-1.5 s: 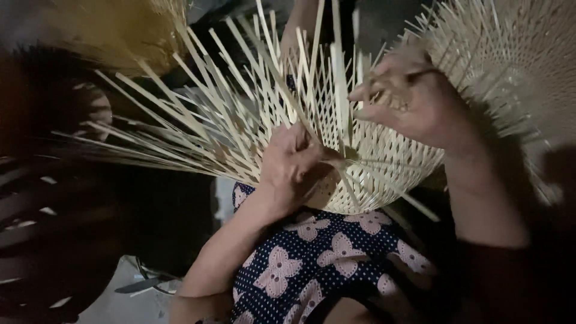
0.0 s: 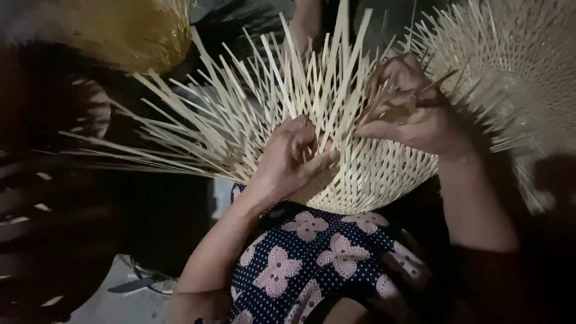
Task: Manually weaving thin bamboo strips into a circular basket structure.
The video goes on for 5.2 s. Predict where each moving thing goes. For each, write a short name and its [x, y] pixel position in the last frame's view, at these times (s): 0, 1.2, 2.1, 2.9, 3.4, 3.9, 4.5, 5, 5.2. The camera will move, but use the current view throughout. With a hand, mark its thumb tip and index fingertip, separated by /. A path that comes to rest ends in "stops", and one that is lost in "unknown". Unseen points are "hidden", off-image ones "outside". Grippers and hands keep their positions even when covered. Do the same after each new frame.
partly woven bamboo basket with long loose strips: [337, 135] [340, 132] [338, 135] [341, 133] [348, 125] [334, 134] [331, 137] [330, 128] [331, 125]
left hand: [335, 158]/[317, 159] [349, 153]/[334, 145] [343, 134]/[334, 111] [346, 144]/[341, 140] [331, 147]/[338, 122] [317, 151]/[303, 105] [314, 148]/[303, 104] [340, 160]/[335, 161] [329, 158]/[338, 148]
right hand: [366, 139]/[367, 100] [357, 93]/[371, 87] [342, 126]/[360, 115] [359, 103]/[371, 106] [384, 96]/[368, 53] [354, 90]/[357, 77] [351, 97]/[356, 82] [357, 133]/[350, 102] [349, 130]/[348, 108]

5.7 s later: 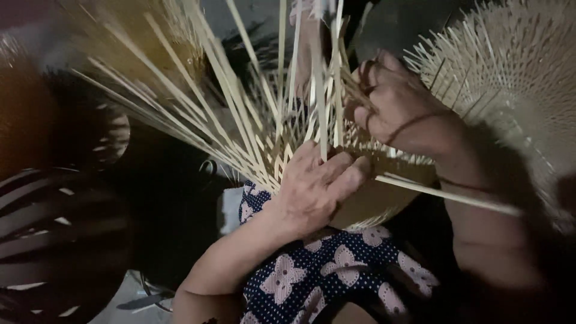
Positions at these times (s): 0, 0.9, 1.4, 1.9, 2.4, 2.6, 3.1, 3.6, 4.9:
partly woven bamboo basket with long loose strips: [337, 146] [353, 149] [348, 147] [340, 147] [339, 147] [339, 146] [336, 147] stops
left hand: [354, 176]/[365, 161] [348, 175]/[363, 162] [337, 169]/[351, 150] [340, 169]/[355, 157] [324, 156]/[332, 153] [335, 164]/[327, 157] [336, 152]/[328, 133] [332, 155]/[330, 152] [330, 163]/[318, 159]
right hand: [356, 114]/[361, 100] [352, 124]/[371, 125] [353, 121]/[365, 119] [339, 133]/[354, 123] [344, 121]/[353, 115] [344, 131]/[358, 128] [339, 138]/[350, 109] [342, 130]/[349, 110] [348, 130]/[361, 115]

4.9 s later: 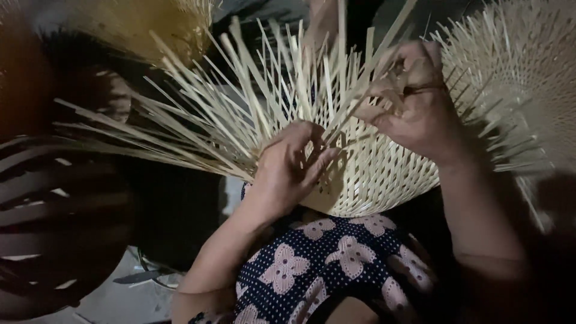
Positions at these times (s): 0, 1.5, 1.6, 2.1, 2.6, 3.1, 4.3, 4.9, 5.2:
left hand: [335, 152]/[322, 148] [313, 153]/[303, 143] [315, 158]/[305, 150] [331, 169]/[324, 137] [339, 158]/[332, 123] [343, 154]/[332, 141] [351, 161]/[338, 155] [341, 154]/[334, 152] [345, 148]/[344, 146]
right hand: [355, 120]/[370, 104] [384, 98]/[384, 89] [381, 103]/[390, 75] [379, 101]/[393, 78] [379, 111]/[401, 74] [369, 112]/[362, 104] [350, 134]/[357, 114] [378, 118]/[378, 107] [371, 107]/[386, 98]

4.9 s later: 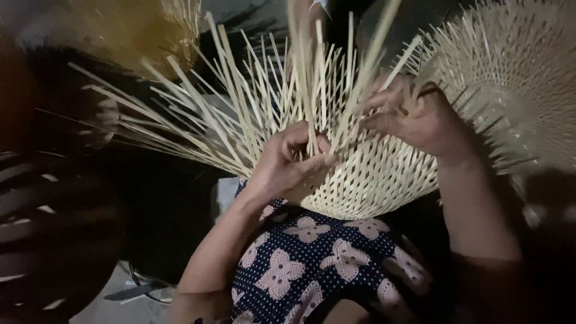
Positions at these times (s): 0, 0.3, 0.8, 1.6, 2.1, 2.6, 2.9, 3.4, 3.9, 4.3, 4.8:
left hand: [335, 158]/[328, 156] [339, 151]/[338, 150] [342, 157]/[336, 155] [339, 161]/[331, 154] [337, 153]/[333, 153] [340, 138]/[337, 110] [336, 140]/[324, 122] [340, 153]/[333, 153] [341, 158]/[338, 152] [350, 141]/[350, 116] [343, 140]/[350, 115]
right hand: [370, 122]/[369, 111] [362, 111]/[377, 102] [359, 104]/[380, 89] [361, 133]/[374, 101] [363, 109]/[378, 111] [347, 128]/[358, 125] [345, 137]/[354, 130] [362, 126]/[362, 117] [370, 127]/[375, 122] [372, 125]/[377, 109] [360, 131]/[372, 128]

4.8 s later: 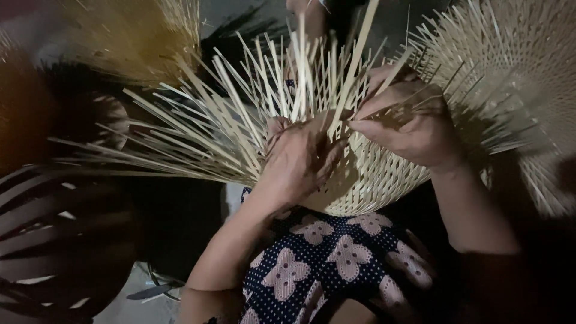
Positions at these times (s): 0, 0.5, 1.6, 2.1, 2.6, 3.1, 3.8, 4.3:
partly woven bamboo basket with long loose strips: [338, 137] [344, 137] [337, 136] [334, 138] [334, 136] [330, 136] stops
left hand: [337, 139]/[344, 113] [342, 135]/[335, 140] [333, 156]/[340, 160] [334, 148]/[326, 144] [332, 156]/[337, 151] [341, 166]/[340, 157] [328, 142]/[315, 126] [319, 144]/[313, 140]
right hand: [354, 129]/[366, 126] [361, 128]/[377, 118] [346, 135]/[356, 115] [342, 139]/[349, 131] [349, 119]/[356, 99] [334, 130]/[361, 94] [343, 131]/[349, 123] [342, 131]/[347, 119]

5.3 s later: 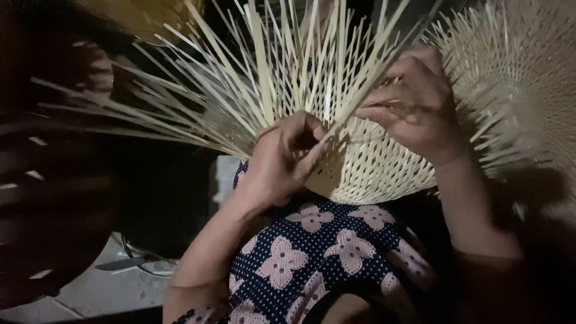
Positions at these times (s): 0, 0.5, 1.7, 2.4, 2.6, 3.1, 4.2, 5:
partly woven bamboo basket with long loose strips: [337, 126] [338, 125] [340, 129] [340, 128] [341, 128] [342, 127] [342, 135] [344, 135]
left hand: [327, 143]/[321, 143] [330, 137]/[330, 136] [341, 128]/[337, 127] [341, 123]/[338, 122] [346, 131]/[337, 132] [335, 136]/[338, 139] [325, 134]/[322, 97] [325, 137]/[327, 91]
right hand: [355, 120]/[365, 109] [353, 117]/[365, 109] [357, 122]/[373, 112] [352, 122]/[360, 112] [354, 108]/[367, 96] [357, 92]/[375, 74] [398, 81]/[397, 72] [404, 87]/[421, 55]

